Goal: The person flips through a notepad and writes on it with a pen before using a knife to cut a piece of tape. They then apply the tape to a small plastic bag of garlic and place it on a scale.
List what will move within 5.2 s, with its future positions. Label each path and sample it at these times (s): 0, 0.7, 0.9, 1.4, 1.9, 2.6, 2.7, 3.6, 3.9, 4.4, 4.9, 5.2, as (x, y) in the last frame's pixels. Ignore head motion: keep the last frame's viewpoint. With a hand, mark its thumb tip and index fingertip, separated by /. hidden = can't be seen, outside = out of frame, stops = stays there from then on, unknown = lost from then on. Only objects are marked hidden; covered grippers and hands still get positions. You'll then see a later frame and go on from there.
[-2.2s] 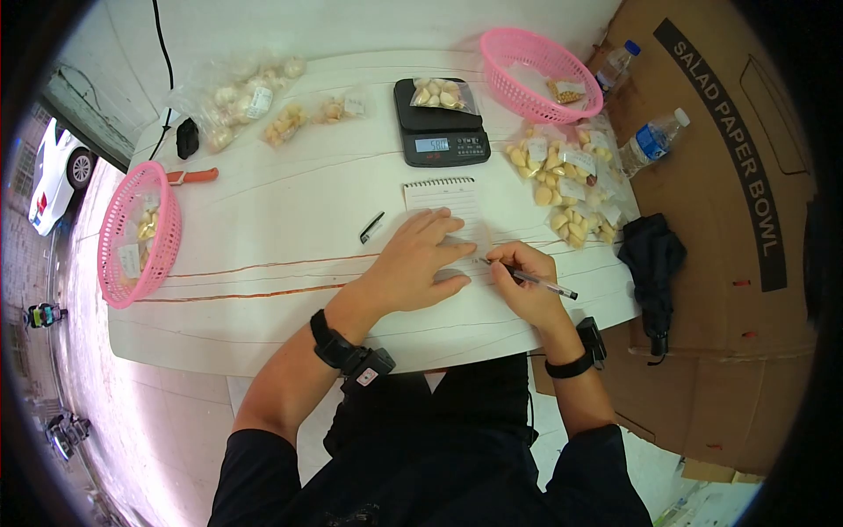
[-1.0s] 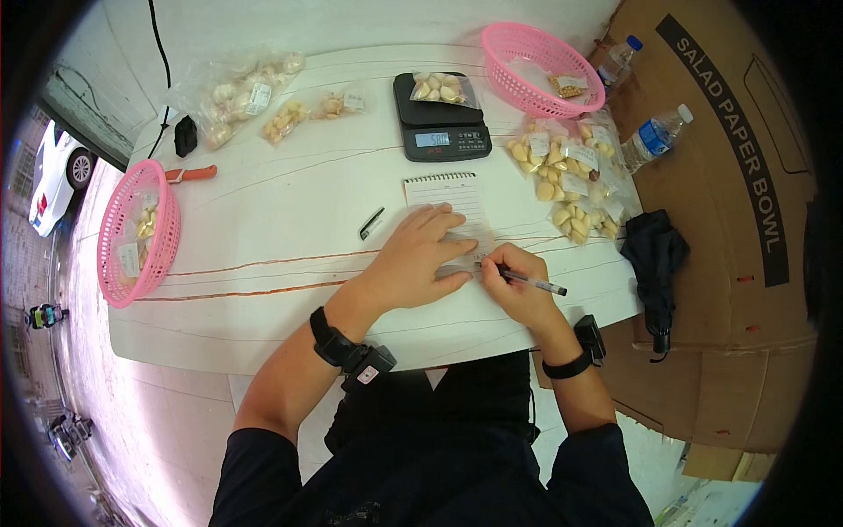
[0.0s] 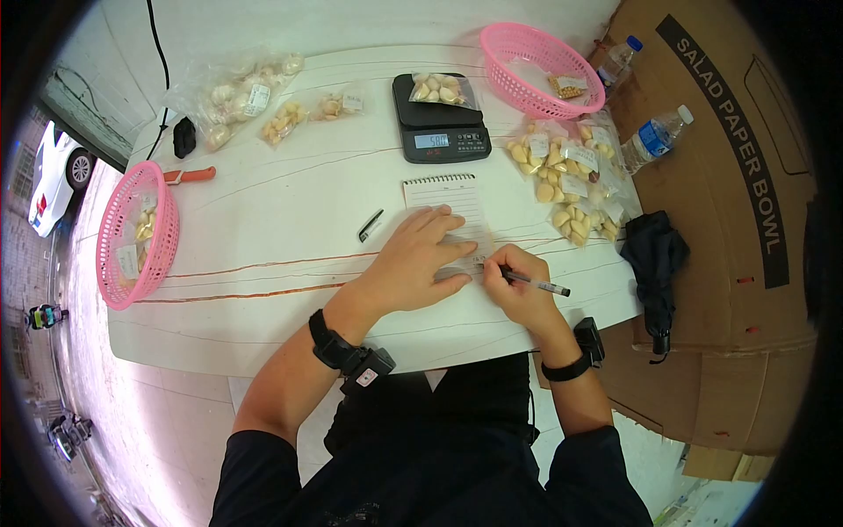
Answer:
ballpoint pen with black grip: (524, 279) (524, 279) (523, 279) (526, 278) (524, 279) (525, 279) (523, 279) (569, 254) (566, 243) (518, 237) (505, 252) (509, 251)
pen cap with black clip: (371, 225) (371, 225) (371, 225) (371, 225) (371, 225) (371, 225) (371, 225) (371, 225) (389, 210) (438, 233) (440, 241) (445, 246)
right hand: (484, 267)/(490, 272) (485, 267)/(491, 272) (485, 267)/(492, 272) (487, 265)/(493, 270) (485, 267)/(491, 273) (486, 267)/(492, 272) (486, 268)/(491, 272) (544, 217)/(524, 219) (537, 205)/(517, 218) (486, 198)/(467, 220) (473, 208)/(452, 230) (467, 211)/(461, 242)

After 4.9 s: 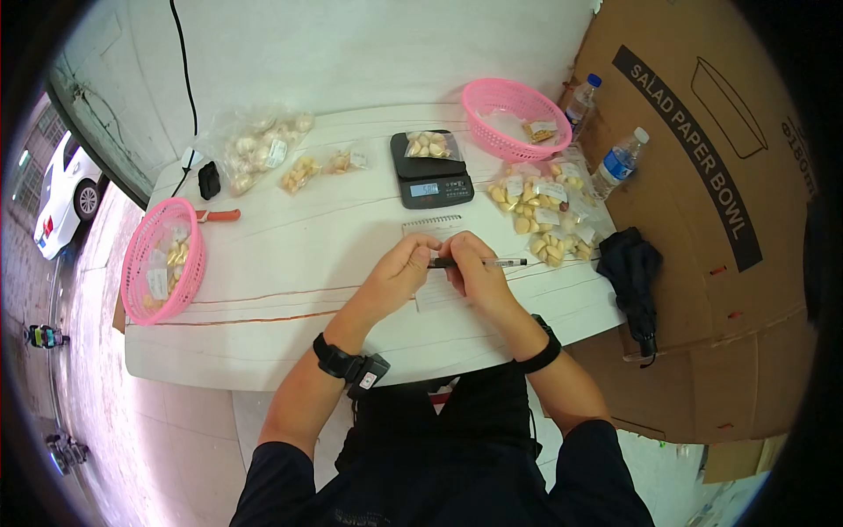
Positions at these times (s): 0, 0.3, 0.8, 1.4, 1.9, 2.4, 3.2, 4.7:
ballpoint pen with black grip: (478, 262) (481, 264) (469, 256) (603, 189) (597, 196) (595, 185) (608, 214) (608, 214)
orange-handled knife: (207, 216) (207, 216) (207, 216) (207, 216) (207, 216) (207, 216) (208, 217) (351, 266)
orange and white knife sheath: (199, 215) (199, 215) (199, 215) (199, 215) hidden hidden (199, 215) (327, 285)
left hand: (427, 249)/(441, 250) (427, 247)/(445, 246) (414, 230)/(436, 226) (424, 258)/(422, 237) (427, 273)/(422, 240) (393, 231)/(379, 206) (258, 219)/(260, 199) (335, 299)/(320, 281)
right hand: (456, 238)/(442, 256) (452, 241)/(450, 267) (430, 241)/(421, 241) (592, 202)/(596, 209) (595, 209)/(603, 203) (600, 194)/(601, 192) (541, 212)/(536, 213) (449, 234)/(450, 221)

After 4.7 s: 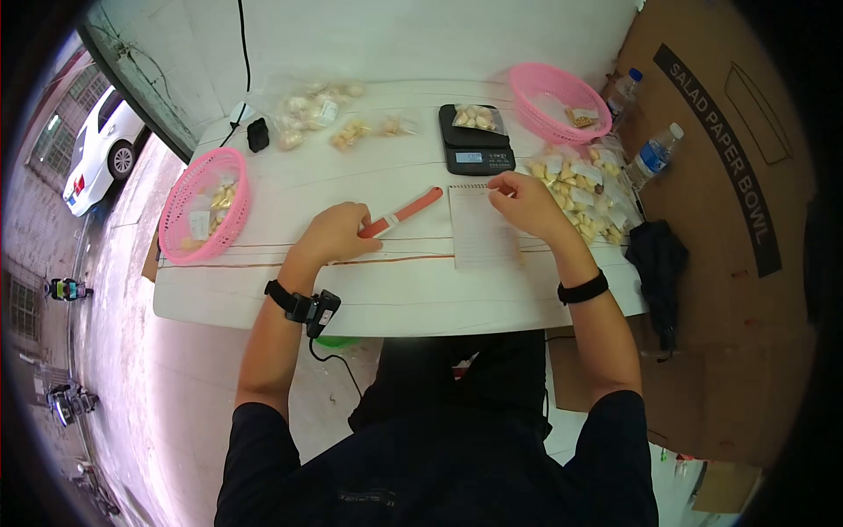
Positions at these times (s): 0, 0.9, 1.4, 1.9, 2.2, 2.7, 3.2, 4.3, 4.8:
orange-handled knife: (394, 219) (487, 219) (531, 224) (544, 232) (544, 234) (533, 235) (531, 237) (527, 238) (519, 238)
orange and white knife sheath: (371, 229) (460, 219) (449, 216) (400, 206) stops
left hand: (376, 249)/(362, 231) (456, 235)/(456, 214) (443, 238)/(450, 212) (397, 216)/(402, 189) (454, 207)/(451, 191) (495, 226)/(493, 210) (498, 235)/(495, 212) stops
right hand: (490, 197)/(491, 187) (526, 220)/(529, 187) (538, 236)/(537, 224) (551, 242)/(550, 232) (551, 234)/(549, 235) (540, 232)/(535, 233) (538, 233)/(533, 236) (536, 235)/(535, 235) (520, 261)/(525, 245)

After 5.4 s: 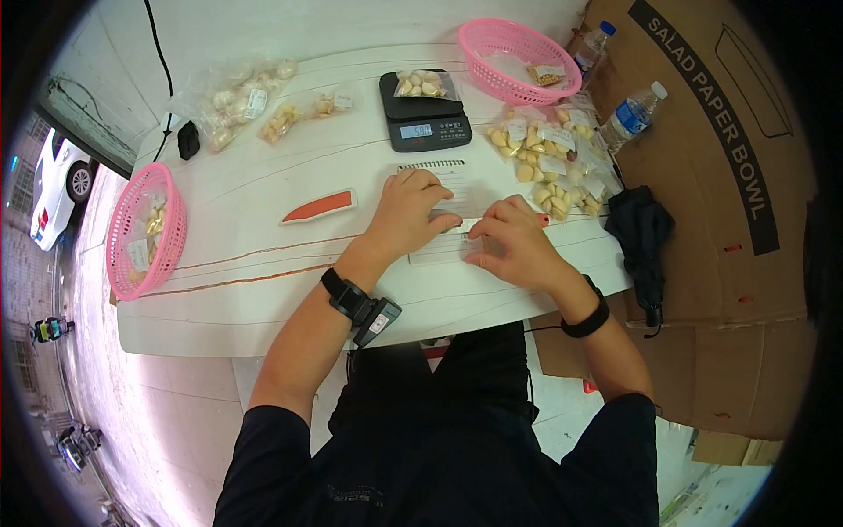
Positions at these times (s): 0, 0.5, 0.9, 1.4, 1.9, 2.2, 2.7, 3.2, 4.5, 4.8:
spiral notepad: (447, 209) (447, 209) (447, 209) (436, 210) (428, 233) (428, 236) (428, 243) (437, 259) stops
orange-handled knife: (479, 224) (480, 225) (489, 222) (487, 222) (469, 224) (465, 223) (466, 227) (465, 228) (444, 219) (442, 219)
left hand: (455, 223)/(447, 198) (456, 223)/(448, 198) (455, 223)/(448, 189) (454, 223)/(428, 166) (437, 241)/(403, 188) (437, 243)/(405, 191) (435, 257)/(425, 214) (456, 246)/(437, 235) (439, 251)/(445, 219) (439, 253)/(443, 226)
right hand: (475, 260)/(476, 240) (477, 257)/(480, 240) (502, 240)/(507, 237) (505, 250)/(520, 249) (493, 233)/(509, 233) (479, 214)/(496, 212) (487, 264)/(498, 260) (486, 254)/(492, 244) (466, 253)/(473, 228) (466, 253)/(473, 227)

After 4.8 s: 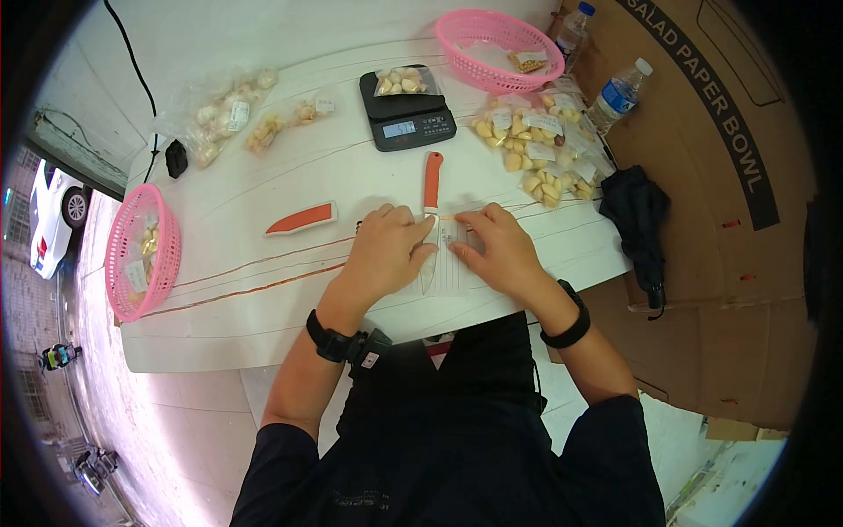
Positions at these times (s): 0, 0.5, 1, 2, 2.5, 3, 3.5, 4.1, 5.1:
right hand: (457, 248)/(463, 221) (457, 246)/(461, 220) (456, 246)/(463, 223) (457, 248)/(459, 224) (458, 223)/(464, 221) (457, 229)/(464, 226) (456, 234)/(455, 226) (464, 229)/(463, 224) (467, 234)/(467, 226)

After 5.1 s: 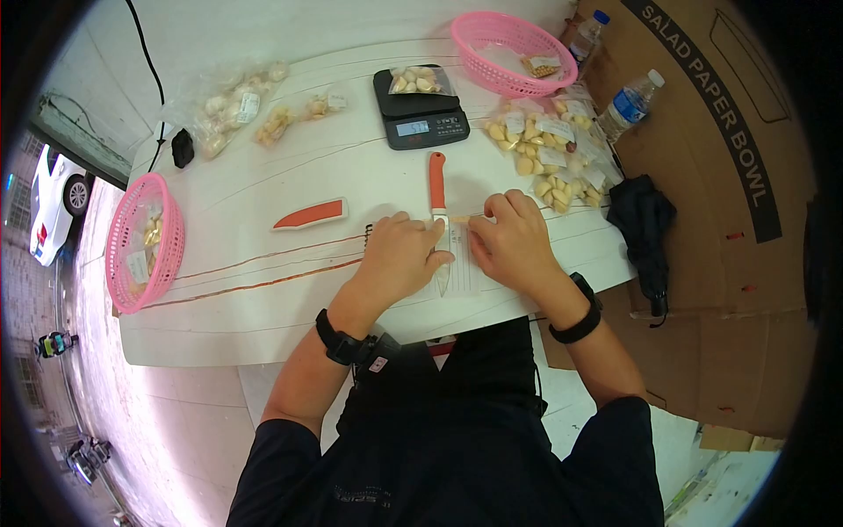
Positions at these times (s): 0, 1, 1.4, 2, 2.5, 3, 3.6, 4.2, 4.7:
right hand: (479, 236)/(479, 229) (461, 230)/(463, 227) stops

